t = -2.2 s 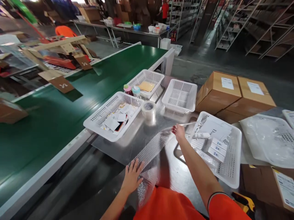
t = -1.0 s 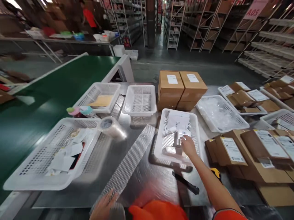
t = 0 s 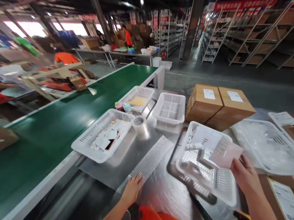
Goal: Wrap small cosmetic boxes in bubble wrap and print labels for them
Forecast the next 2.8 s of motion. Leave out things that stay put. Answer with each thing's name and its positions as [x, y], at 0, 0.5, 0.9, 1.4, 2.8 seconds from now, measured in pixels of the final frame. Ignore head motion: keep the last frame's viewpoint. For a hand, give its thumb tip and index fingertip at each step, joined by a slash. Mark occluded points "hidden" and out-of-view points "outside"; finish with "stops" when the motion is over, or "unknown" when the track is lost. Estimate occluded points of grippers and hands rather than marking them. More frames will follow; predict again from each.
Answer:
small pink cosmetic box: [226, 155] [155, 149] [152, 151] [152, 152] [154, 153]
bubble wrap sheet: [147, 164] [146, 167] [144, 172] [144, 172] [145, 168]
left hand: [134, 189]/[143, 178] [137, 188]/[144, 177] [138, 187]/[144, 176] [138, 188]/[144, 176] [143, 179]/[146, 172]
right hand: [231, 158]/[229, 152] [153, 156]/[157, 145] [152, 158]/[156, 146] [153, 159]/[156, 147] [164, 143]/[164, 139]

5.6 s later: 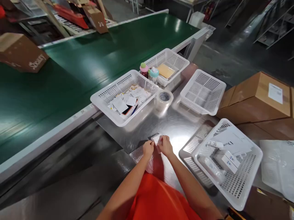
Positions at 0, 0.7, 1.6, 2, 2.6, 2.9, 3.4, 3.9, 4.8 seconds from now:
small pink cosmetic box: [156, 140] [158, 143] [146, 145] [146, 145] [165, 139] [165, 139] [167, 139] [169, 142] [169, 142]
bubble wrap sheet: [149, 150] [149, 150] [138, 153] [139, 153] [148, 150] [148, 148] [150, 149] [156, 146] [159, 146]
black knife: hidden hidden [198, 199] [198, 199] hidden hidden hidden [205, 199] [161, 149]
right hand: [159, 144]/[160, 140] [161, 143]/[165, 136] [145, 151]/[148, 141] [148, 150]/[150, 137] [165, 142]/[166, 132] [165, 141]/[167, 132] [166, 142]/[171, 131] [194, 190]/[195, 183] [160, 150]/[161, 150]

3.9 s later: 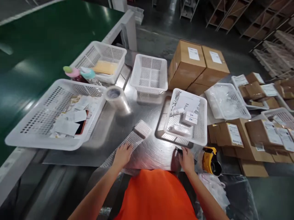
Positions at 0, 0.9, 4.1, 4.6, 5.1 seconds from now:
small pink cosmetic box: [142, 130] [142, 130] [141, 149] [138, 150] [149, 156]
bubble wrap sheet: [133, 139] [135, 137] [141, 149] [138, 150] [149, 157]
black knife: [181, 152] [134, 139] [204, 162] stops
left hand: [130, 151]/[132, 144] [129, 144]/[133, 138] [142, 148]/[141, 142] [137, 148]/[138, 146] [152, 156]/[148, 144]
right hand: [176, 152]/[175, 146] [137, 140]/[139, 140] [177, 148]/[177, 143] unknown

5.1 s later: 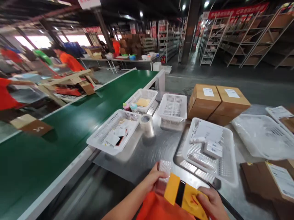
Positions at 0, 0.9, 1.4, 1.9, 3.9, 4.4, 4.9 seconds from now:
small pink cosmetic box: [163, 176] [159, 182] [159, 183] [158, 185] [152, 187] [155, 193] [155, 180]
bubble wrap sheet: [163, 176] [159, 182] [159, 183] [158, 185] [152, 187] [155, 193] [155, 180]
left hand: [165, 175]/[163, 163] [163, 177]/[160, 170] unknown

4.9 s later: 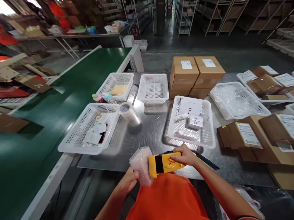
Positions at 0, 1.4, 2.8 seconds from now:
small pink cosmetic box: [142, 166] [141, 165] [153, 156]
bubble wrap sheet: [142, 166] [141, 165] [153, 156]
yellow tape dispenser: [166, 163] [168, 159] [235, 165]
left hand: [137, 169]/[145, 155] [136, 161]/[138, 154] [147, 148]/[148, 147]
right hand: [169, 157]/[178, 160] [169, 153]/[179, 156] [217, 153]/[219, 148]

